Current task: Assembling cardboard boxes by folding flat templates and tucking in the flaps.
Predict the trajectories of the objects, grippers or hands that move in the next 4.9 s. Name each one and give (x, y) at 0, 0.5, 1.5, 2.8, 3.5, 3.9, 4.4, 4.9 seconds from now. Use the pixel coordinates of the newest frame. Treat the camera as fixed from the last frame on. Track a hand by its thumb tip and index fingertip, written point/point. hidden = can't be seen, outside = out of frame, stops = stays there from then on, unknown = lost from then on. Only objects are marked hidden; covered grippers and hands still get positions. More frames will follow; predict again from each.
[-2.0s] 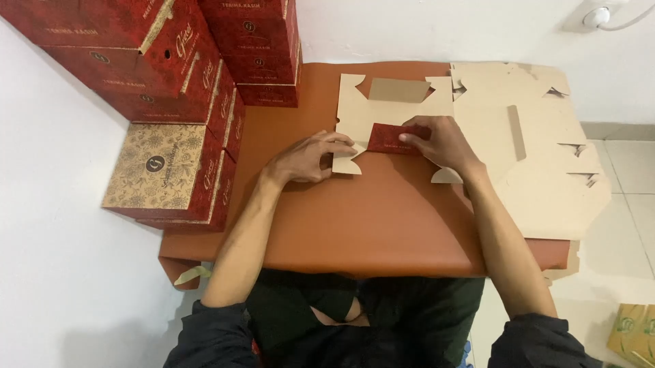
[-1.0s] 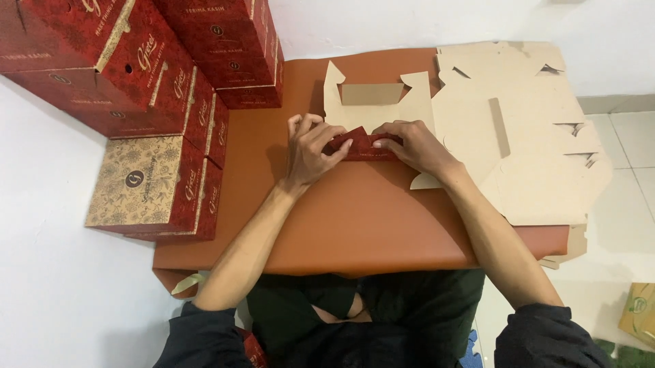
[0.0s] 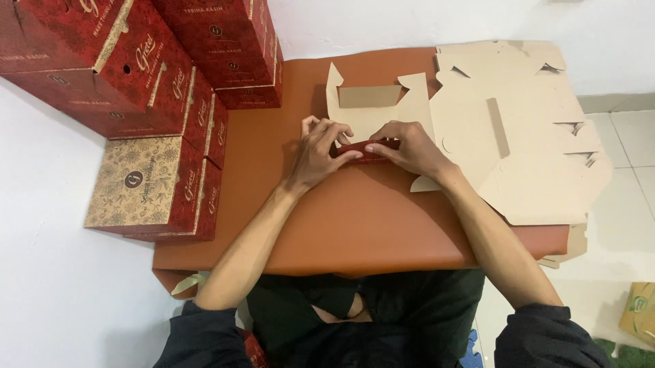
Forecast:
red cardboard box with patterned tan lid: (379, 121) (378, 122) (380, 120) (378, 121) (374, 118) (367, 134) (356, 125) (358, 115)
left hand: (362, 152)/(351, 137) (362, 154)/(359, 141) (365, 153)/(365, 138) (367, 155)/(367, 147) (340, 129)/(346, 108) (327, 122)/(338, 105) (346, 158)/(346, 149) (354, 151)/(355, 131)
right hand: (372, 148)/(372, 144) (372, 159)/(369, 149) (419, 153)/(415, 145) (387, 156)/(390, 148) (380, 149)/(385, 149) (414, 148)/(399, 132) (403, 99)/(385, 101) (380, 158)/(387, 153)

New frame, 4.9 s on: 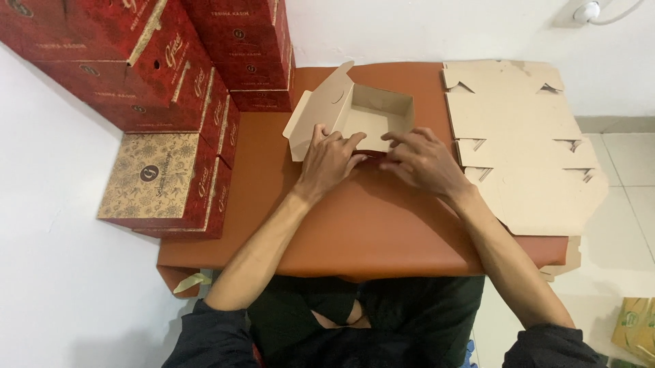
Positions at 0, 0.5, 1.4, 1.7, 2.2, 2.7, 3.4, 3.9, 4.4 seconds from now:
red cardboard box with patterned tan lid: (366, 121) (368, 116) (368, 117) (369, 116) (371, 117) (373, 117) (373, 121) (376, 166) (378, 157)
left hand: (361, 156)/(362, 136) (364, 139)/(365, 119) (354, 150)/(354, 146) (357, 141)/(354, 133) (364, 142)/(370, 135) (367, 148)/(360, 145) (366, 153)/(364, 152) (332, 155)/(337, 161) (330, 117)/(315, 100)
right hand: (387, 164)/(394, 159) (382, 151)/(385, 139) (389, 151)/(396, 138) (388, 152)/(395, 140) (384, 152)/(391, 143) (384, 155)/(390, 145) (381, 159)/(391, 139) (435, 113)/(429, 102) (437, 109)/(452, 90)

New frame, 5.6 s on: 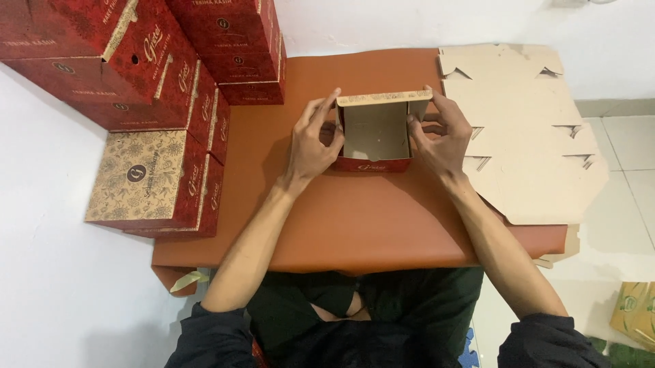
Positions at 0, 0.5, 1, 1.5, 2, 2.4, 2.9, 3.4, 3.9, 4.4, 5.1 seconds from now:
red cardboard box with patterned tan lid: (376, 133) (377, 132) (376, 132) (374, 133) (374, 133) (374, 133) (373, 131) (373, 130) (359, 124) (123, 165) (108, 150)
left hand: (337, 128)/(340, 91) (340, 130)/(345, 99) (343, 146)/(347, 112) (356, 148)/(372, 136) (357, 154)/(371, 141) (364, 176)/(373, 125) (360, 167)/(377, 132) (362, 176)/(351, 92) (347, 174)/(325, 101) (169, 208)/(45, 191) (203, 264)/(174, 260)
right hand: (414, 114)/(429, 84) (416, 126)/(414, 99) (419, 139)/(409, 113) (393, 149)/(383, 136) (392, 154)/(385, 144) (381, 168)/(376, 133) (375, 162)/(368, 148) (378, 161)/(371, 152) (413, 137)/(407, 107) (410, 120)/(405, 108) (424, 112)/(418, 103)

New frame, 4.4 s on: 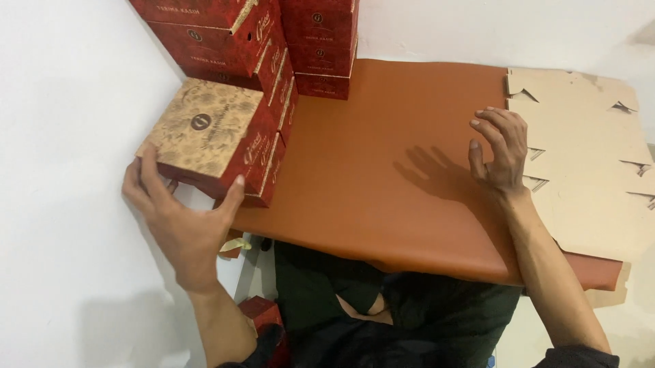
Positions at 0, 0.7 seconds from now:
red cardboard box with patterned tan lid: (208, 135) (196, 120)
left hand: (242, 181)/(152, 145) (256, 239)/(231, 231)
right hand: (474, 136)/(473, 124) (494, 130)/(492, 119)

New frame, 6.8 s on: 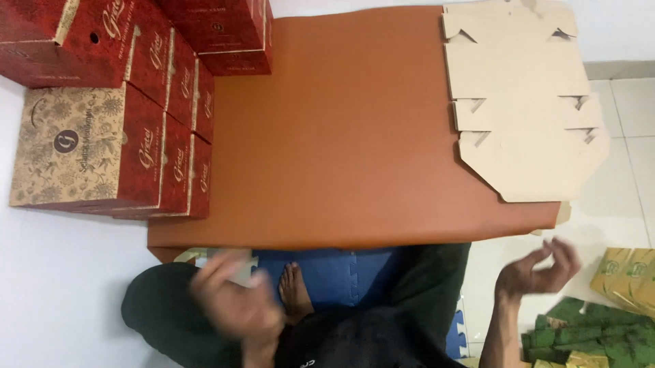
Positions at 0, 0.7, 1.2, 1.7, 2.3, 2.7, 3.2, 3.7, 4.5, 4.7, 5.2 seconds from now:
flat cardboard box template: (524, 102) (524, 102) (527, 98) (539, 101) (538, 94) (460, 94) (356, 96) stops
left hand: (251, 282)/(242, 268) (384, 150)/(379, 120) (388, 117)/(389, 98) (387, 121)/(390, 104) (383, 118)/(386, 103) (389, 98)/(381, 58) (308, 83)/(310, 55) (347, 112)/(329, 77) (347, 112)/(336, 81) (347, 112)/(336, 80) (355, 121)/(357, 101)
right hand: (546, 245)/(543, 241) (486, 92)/(483, 76) (454, 98)/(480, 84) (490, 82)/(489, 78) (505, 67)/(503, 66) (400, 98)/(401, 94) (419, 87)/(423, 79) (413, 97)/(424, 103) (412, 93)/(419, 103) (406, 89)/(405, 97) (386, 140)/(383, 136)

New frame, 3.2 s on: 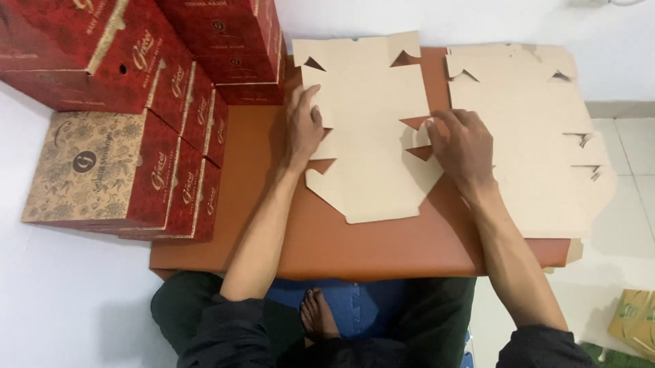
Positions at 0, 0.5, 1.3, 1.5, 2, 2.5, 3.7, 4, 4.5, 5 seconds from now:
left hand: (319, 113)/(322, 86) (357, 142)/(339, 107) (356, 143)/(346, 111) (356, 143)/(346, 111) (364, 152)/(367, 132) (372, 179)/(373, 137) (324, 119)/(310, 145) (340, 134)/(337, 137) (347, 177)/(345, 144) (343, 159)/(346, 142)
right hand: (429, 123)/(433, 115) (422, 131)/(433, 136) (422, 128)/(428, 137) (416, 125)/(415, 133) (395, 173)/(392, 169) (400, 187)/(392, 173) (369, 177)/(375, 171) (371, 171)/(376, 168) (375, 163)/(378, 158) (361, 181)/(360, 167)

